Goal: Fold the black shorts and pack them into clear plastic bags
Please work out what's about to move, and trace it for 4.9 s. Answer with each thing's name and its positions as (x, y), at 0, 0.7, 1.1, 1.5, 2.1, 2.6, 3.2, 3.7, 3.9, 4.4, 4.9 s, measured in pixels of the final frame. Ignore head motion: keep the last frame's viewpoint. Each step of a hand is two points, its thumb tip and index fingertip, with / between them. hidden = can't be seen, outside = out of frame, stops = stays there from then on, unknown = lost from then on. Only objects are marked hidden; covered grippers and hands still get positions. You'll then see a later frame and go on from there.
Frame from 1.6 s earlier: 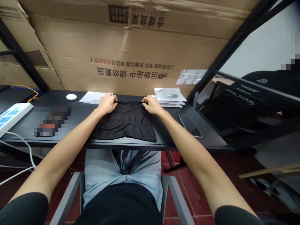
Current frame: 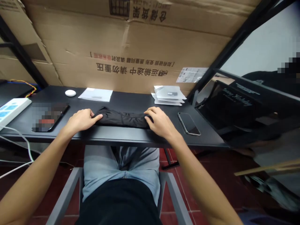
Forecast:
black shorts: (122, 119) (129, 119) (125, 117) (128, 117) (132, 118) (133, 117) (136, 127) (136, 126) (136, 126) (137, 127) (150, 125)
clear plastic bag: (96, 95) (96, 95) (96, 95) (96, 95) (96, 95) (96, 95) (96, 95) (104, 100) (111, 107) (120, 111) (121, 114)
left hand: (102, 116)/(93, 120) (120, 110)/(122, 103) (111, 116)/(105, 120) (114, 116)/(110, 118) (128, 121)/(126, 116) (132, 120)/(129, 115) (118, 110)/(118, 105) (105, 111)/(106, 107) (110, 114)/(112, 109) (113, 116)/(116, 116) (118, 119)/(122, 115)
right hand: (145, 117)/(141, 114) (121, 121)/(119, 120) (127, 125)/(122, 120) (121, 128)/(119, 121) (139, 129)/(134, 120) (137, 128)/(133, 121) (146, 131)/(135, 121) (144, 130)/(134, 119) (144, 130)/(134, 119) (144, 129)/(134, 120) (144, 127)/(143, 116)

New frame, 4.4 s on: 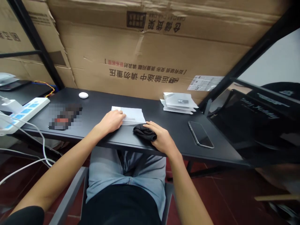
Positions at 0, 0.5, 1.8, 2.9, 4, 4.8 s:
black shorts: (144, 133) (159, 133) (136, 126) hidden hidden hidden
clear plastic bag: (129, 116) (130, 118) (139, 116) (141, 121) (144, 125) (178, 98)
left hand: (121, 119)/(124, 119) (127, 123)/(130, 119) (134, 119)/(139, 114) (128, 123)/(121, 129) (133, 120)/(126, 127) (120, 121)/(117, 113)
right hand: (152, 136)/(142, 126) (153, 134)/(152, 122) (140, 124)/(140, 119) (127, 129)/(127, 131) (152, 133)/(150, 124) (178, 102)/(176, 95)

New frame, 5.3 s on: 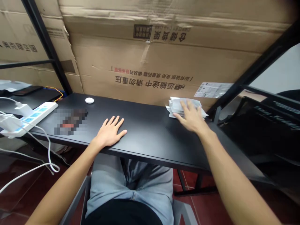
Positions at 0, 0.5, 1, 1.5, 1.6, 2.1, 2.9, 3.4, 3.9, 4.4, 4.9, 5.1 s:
right hand: (173, 113)/(179, 101) (160, 139)/(163, 129) (161, 139)/(163, 131) (161, 139)/(162, 131) (162, 139)/(162, 131) (162, 139)/(162, 131) (161, 139)/(163, 131) (161, 139)/(163, 131) (162, 139)/(163, 131) (162, 139)/(163, 131) (161, 140)/(162, 132) (174, 128)/(175, 122)

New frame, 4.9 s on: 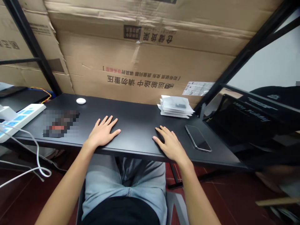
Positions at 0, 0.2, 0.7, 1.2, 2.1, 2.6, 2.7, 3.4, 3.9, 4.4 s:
clear plastic bag: (176, 103) (176, 103) (174, 102) (138, 123) (133, 126) (134, 125) (139, 126) (142, 126) (141, 124) (123, 115)
right hand: (154, 137)/(154, 129) (165, 125)/(166, 120) (180, 108)/(179, 105) (143, 129)/(138, 126) (156, 138)/(151, 137) (160, 136)/(153, 136) (162, 135)/(156, 136) (160, 136)/(157, 133) (140, 131)/(135, 125) (149, 145)/(136, 143)

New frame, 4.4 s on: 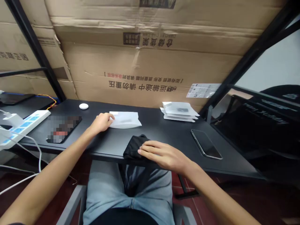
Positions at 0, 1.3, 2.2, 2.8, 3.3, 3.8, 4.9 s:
black shorts: (136, 147) (144, 138) (138, 136) (138, 136) (134, 133) (135, 130) (134, 141)
clear plastic bag: (124, 119) (107, 108) stops
left hand: (111, 120)/(114, 119) (119, 107)/(115, 102) (118, 132)/(121, 125) (121, 127)/(123, 121) (111, 123)/(113, 117) (110, 121)/(113, 121) (121, 126)/(123, 123)
right hand: (151, 151)/(137, 150) (156, 145)/(143, 141) (154, 143)/(153, 145) (155, 142)/(155, 144) (158, 136)/(156, 132) (165, 131)/(164, 131) (164, 136)/(161, 134)

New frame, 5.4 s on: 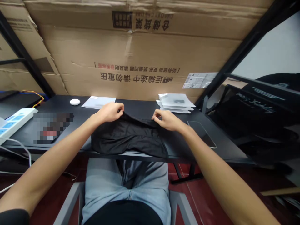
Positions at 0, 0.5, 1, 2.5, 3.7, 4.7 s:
black shorts: (130, 135) (130, 133) (134, 135) (140, 143) stops
clear plastic bag with dark garment: (176, 101) (176, 101) (176, 101) (137, 115) (136, 123) (142, 125)
left hand: (120, 112)/(123, 113) (124, 107)/(125, 104) (133, 127)/(131, 116) (128, 125)/(132, 121) (149, 130)/(149, 132) (130, 123)/(128, 127)
right hand: (153, 118)/(153, 120) (152, 112)/(152, 106) (143, 130)/(143, 119) (145, 119)/(144, 121) (160, 132)/(154, 136) (159, 134)/(158, 130)

